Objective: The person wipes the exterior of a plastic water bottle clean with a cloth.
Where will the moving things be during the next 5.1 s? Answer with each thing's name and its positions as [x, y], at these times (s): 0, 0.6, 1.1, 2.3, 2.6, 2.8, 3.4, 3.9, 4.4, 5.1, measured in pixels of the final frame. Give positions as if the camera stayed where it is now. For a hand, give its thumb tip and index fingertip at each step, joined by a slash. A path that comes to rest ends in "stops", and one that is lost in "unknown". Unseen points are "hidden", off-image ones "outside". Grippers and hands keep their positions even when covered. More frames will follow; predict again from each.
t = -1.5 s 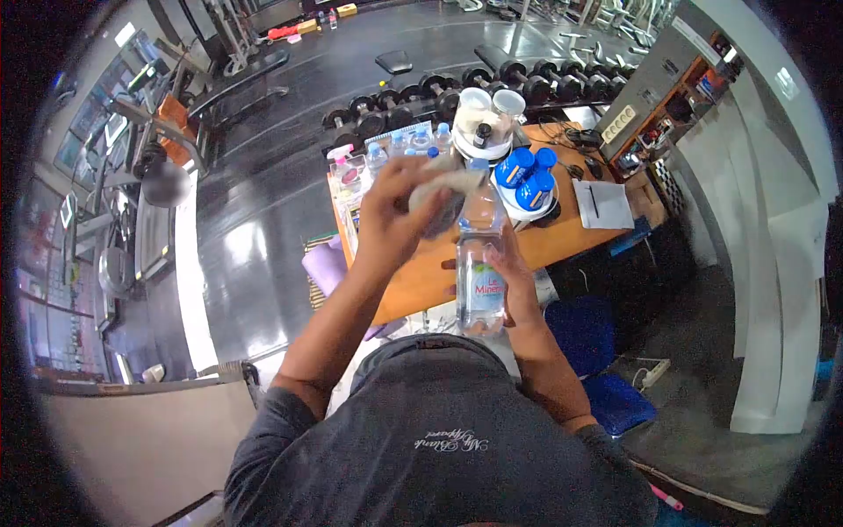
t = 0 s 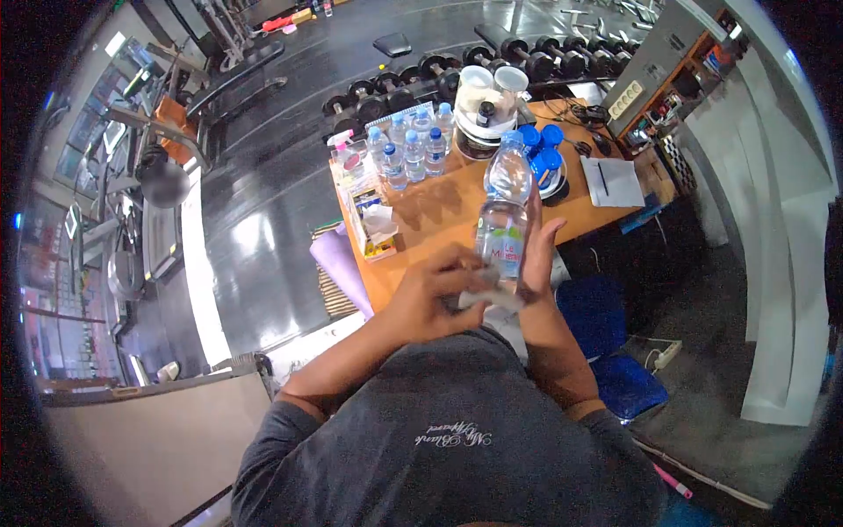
clear Le Minerale water bottle: [503, 221] [511, 215] [471, 257] [505, 213] [511, 215] [503, 222] [499, 229] [512, 219] [494, 217] [503, 218]
pale grey wiping cloth: [489, 295] [461, 308] [445, 159] [499, 281] [449, 306] [423, 248] [495, 257] [498, 301] [476, 302] [485, 295]
left hand: [479, 306]/[490, 281] [457, 318]/[465, 299] [450, 177]/[446, 155] [487, 300]/[497, 272] [440, 314]/[451, 296] [424, 256]/[427, 234] [486, 255]/[490, 230] [485, 309]/[493, 285] [465, 305]/[475, 280] [477, 297]/[486, 273]
right hand: [564, 218]/[530, 176] [509, 221]/[530, 182] [492, 252]/[478, 207] [518, 218]/[515, 184] [536, 208]/[508, 189] [537, 215]/[491, 203] [531, 236]/[502, 211] [548, 219]/[511, 196] [508, 229]/[481, 205] [551, 218]/[513, 191]

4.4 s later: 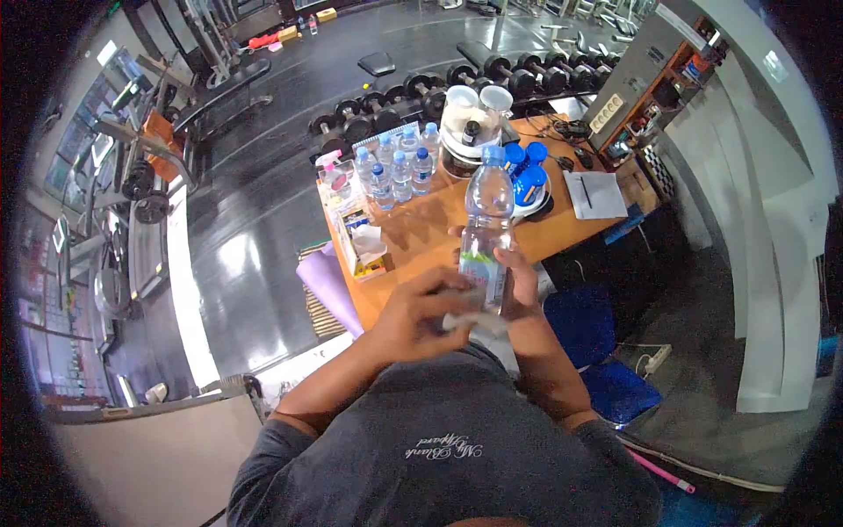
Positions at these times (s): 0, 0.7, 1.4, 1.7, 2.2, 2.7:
clear Le Minerale water bottle: [487, 235] [495, 236] [507, 231] [503, 234] [519, 230] [516, 266]
pale grey wiping cloth: [474, 318] [482, 310] [460, 337] [440, 255] [516, 288] [469, 340]
left hand: [463, 321]/[473, 296] [474, 313]/[483, 289] [456, 348]/[463, 333] [448, 263]/[446, 239] [512, 293]/[514, 270] [457, 342]/[465, 327]
right hand: [501, 246]/[473, 224] [542, 234]/[504, 209] [520, 234]/[506, 208] [520, 237]/[502, 212] [559, 224]/[522, 207] [514, 271]/[516, 245]

